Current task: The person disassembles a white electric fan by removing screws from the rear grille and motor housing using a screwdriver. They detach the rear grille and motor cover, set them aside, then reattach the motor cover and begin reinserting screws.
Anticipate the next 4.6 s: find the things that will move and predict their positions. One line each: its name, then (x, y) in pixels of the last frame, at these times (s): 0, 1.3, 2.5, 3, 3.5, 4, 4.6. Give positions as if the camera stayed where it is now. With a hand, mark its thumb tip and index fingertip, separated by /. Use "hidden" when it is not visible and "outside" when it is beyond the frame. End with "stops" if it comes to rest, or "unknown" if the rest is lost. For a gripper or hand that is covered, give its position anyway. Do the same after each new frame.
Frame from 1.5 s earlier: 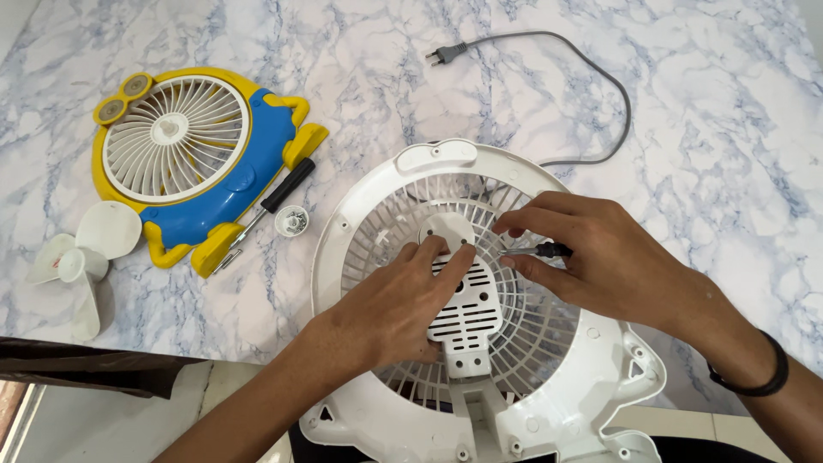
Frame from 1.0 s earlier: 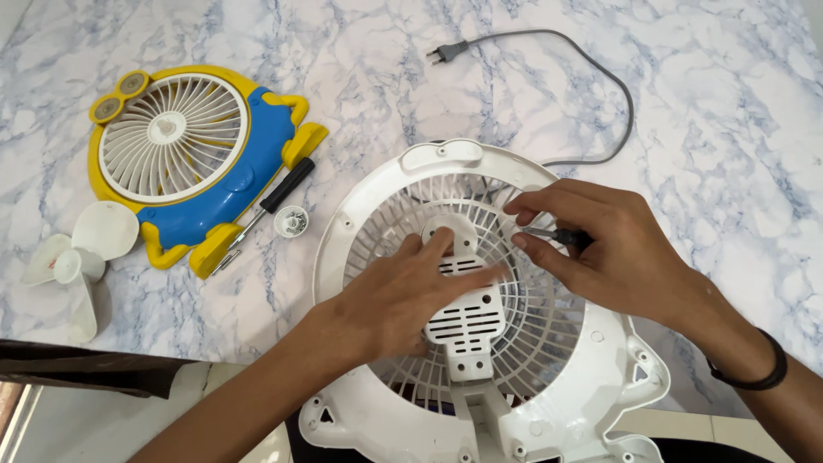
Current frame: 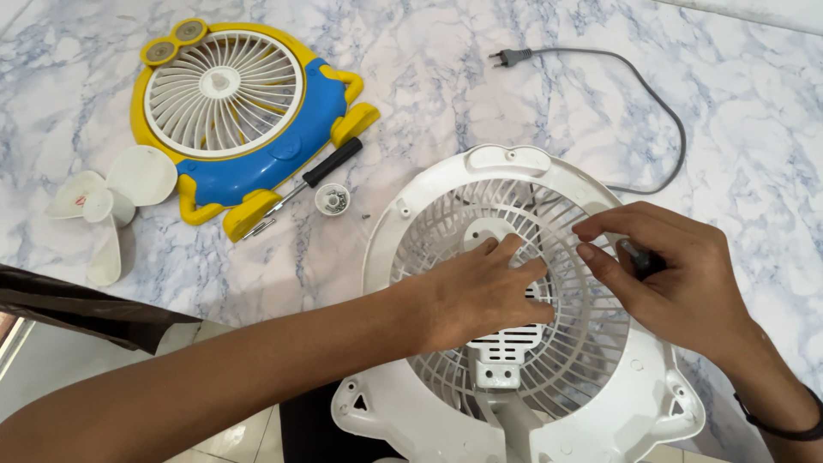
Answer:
small black-handled screwdriver: (635, 256) (689, 251) (526, 298) (519, 312) (513, 299) (527, 299) (604, 263)
left hand: (490, 314)/(542, 318) (482, 318)/(514, 296) (255, 304)/(242, 269) (233, 304)/(216, 287) (338, 241)/(347, 229) (333, 218)/(335, 209) (507, 387)/(514, 380)
right hand: (587, 252)/(585, 232) (645, 224)/(655, 203) (498, 383)/(472, 262) (500, 381)/(475, 265) (511, 375)/(486, 258) (502, 377)/(481, 250) (597, 284)/(591, 248)

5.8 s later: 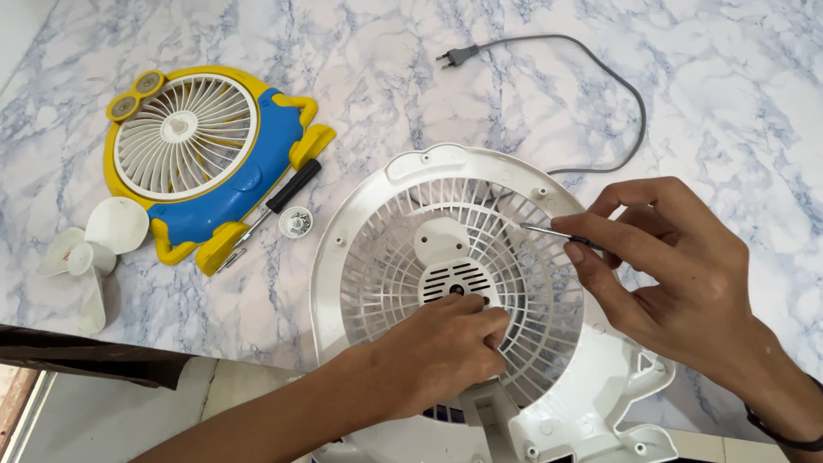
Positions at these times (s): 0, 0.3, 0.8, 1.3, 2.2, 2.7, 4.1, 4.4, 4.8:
white fan rear grille housing with motor: (458, 291) (460, 291) (458, 290) (458, 289) (456, 290) (456, 290) (443, 348) (441, 333) (445, 326)
small black-handled screwdriver: (579, 239) (578, 240) (580, 240) (595, 242) (503, 341) (498, 344) hidden hidden (477, 382)
left hand: (474, 375)/(472, 379) (478, 373)/(481, 377) (479, 370)/(477, 374) (459, 371)/(482, 359) (375, 380)/(368, 360) (378, 376)/(374, 363) (398, 415)/(373, 376) (403, 408)/(389, 362) (400, 396)/(392, 356)
right hand: (575, 243)/(566, 218) (572, 245)/(564, 221) (575, 247)/(566, 223) (605, 260)/(579, 225) (529, 387)/(504, 360) (507, 417)/(519, 385) (466, 409)/(483, 394) (455, 354)/(464, 323) (481, 403)/(468, 384)

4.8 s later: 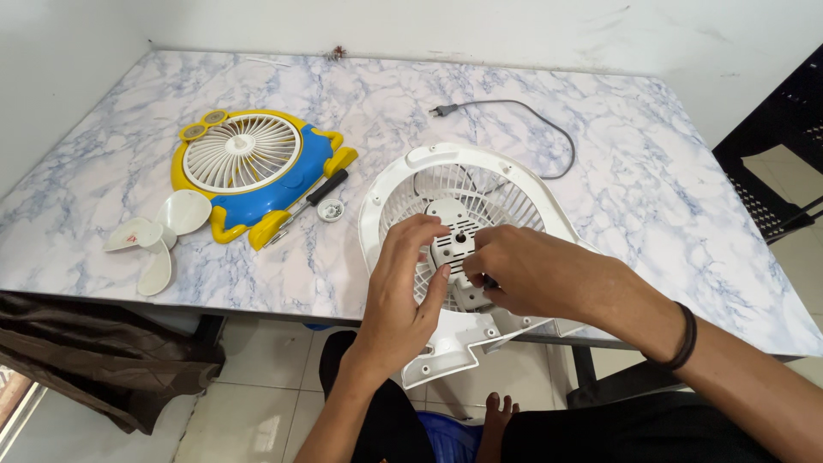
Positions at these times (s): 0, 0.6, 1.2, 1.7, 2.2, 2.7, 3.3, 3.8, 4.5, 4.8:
white fan rear grille housing with motor: (463, 250) (467, 253) (469, 259) (471, 260) stops
small black-handled screwdriver: (489, 279) hidden hidden (503, 273) (506, 282) (506, 276) (510, 283) (513, 290) (511, 273) (510, 277)
left hand: (444, 270)/(443, 231) (448, 263)/(506, 250) (445, 277)/(497, 246) (445, 291)/(496, 251) (460, 270)/(498, 249) (473, 262)/(500, 246) (472, 267)/(499, 248) (473, 267)/(501, 246) (465, 271)/(495, 247) (471, 267)/(497, 246)
right hand: (493, 290)/(482, 284) (515, 290)/(493, 284) (488, 285)/(520, 285) (529, 296)/(507, 290) (536, 313)/(517, 296) (525, 297)/(518, 292) (501, 307)/(505, 283) (513, 307)/(531, 298) (529, 304)/(516, 285) (524, 292)/(520, 290)

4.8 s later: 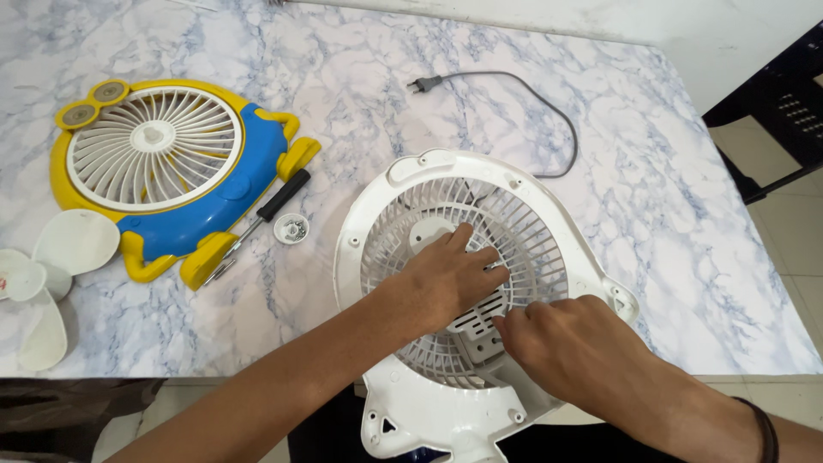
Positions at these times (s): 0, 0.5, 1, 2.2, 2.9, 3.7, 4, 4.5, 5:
small black-handled screwdriver: (521, 329) (519, 334) (498, 338) hidden (519, 337) hidden hidden hidden hidden
left hand: (464, 300)/(494, 273) (458, 309)/(491, 272) (447, 315)/(491, 274) (463, 297)/(498, 279) (459, 295)/(497, 276) (454, 306)/(493, 277) (455, 303)/(491, 277) stops
right hand: (530, 336)/(525, 332) (543, 361)/(519, 348) (542, 367)/(523, 361) (507, 352)/(540, 349) (547, 370)/(523, 340) (535, 366)/(537, 355) (533, 359)/(536, 353) (534, 346)/(535, 349) (533, 354)/(541, 351)

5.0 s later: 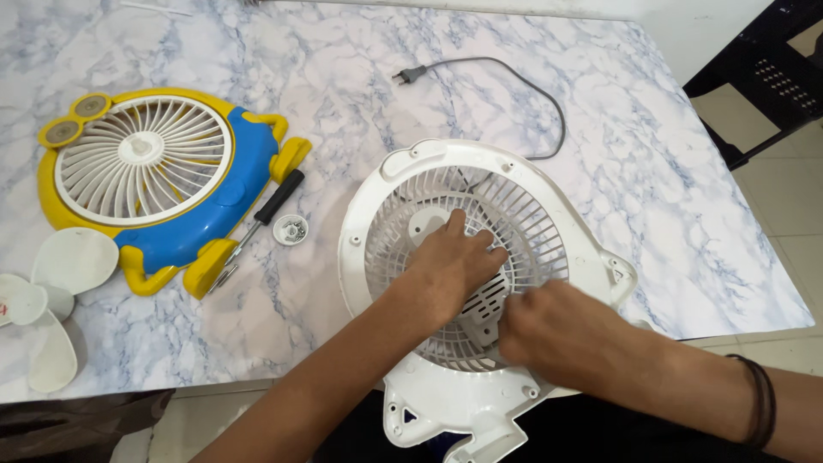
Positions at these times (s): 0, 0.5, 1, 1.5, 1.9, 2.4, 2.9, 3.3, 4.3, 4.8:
white fan rear grille housing with motor: (465, 266) (466, 266) (464, 266) (475, 275) (465, 273) (474, 280) (452, 243) (457, 239) (471, 228) (447, 237)
small black-handled screwdriver: hidden (511, 306) hidden hidden hidden hidden hidden hidden (578, 216) (528, 210)
left hand: (453, 288)/(486, 258) (456, 286)/(491, 257) (459, 284)/(495, 256) (433, 279)/(460, 206) (373, 256)/(375, 233) (376, 291)/(368, 265) (356, 262)/(348, 238) (363, 257)/(355, 231) (405, 252)/(368, 202) (447, 280)/(482, 230)
right hand: (536, 335)/(544, 331) (539, 333)/(537, 323) (533, 326)/(537, 328) (532, 322)/(538, 325) (533, 324)/(541, 325) (568, 333)/(582, 331) (537, 271)/(551, 268) (523, 267)/(534, 272) (552, 230)/(548, 223) (534, 215)/(528, 195)

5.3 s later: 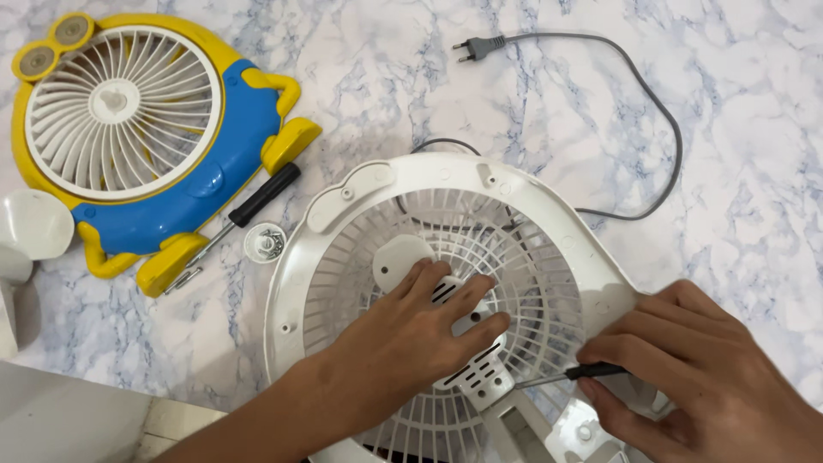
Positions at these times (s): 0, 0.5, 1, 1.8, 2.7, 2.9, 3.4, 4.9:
white fan rear grille housing with motor: (444, 322) (455, 327) (475, 329) (460, 374) (450, 379) (446, 378) (443, 396) (437, 388)
small black-handled screwdriver: (576, 373) (566, 392) hidden hidden hidden hidden hidden hidden
left hand: (433, 362)/(503, 316) (433, 362)/(510, 318) (463, 385)/(539, 298) (409, 347)/(425, 296) (408, 347)/(408, 303) (415, 345)/(413, 299) (413, 357)/(416, 310) (406, 359)/(409, 318)
right hand: (592, 394)/(592, 364) (584, 444)/(561, 403) (555, 417)/(571, 419) (555, 381)/(548, 361) (548, 394)/(532, 380) (556, 388)/(566, 389) (547, 385)/(558, 374) (545, 406)/(556, 396)

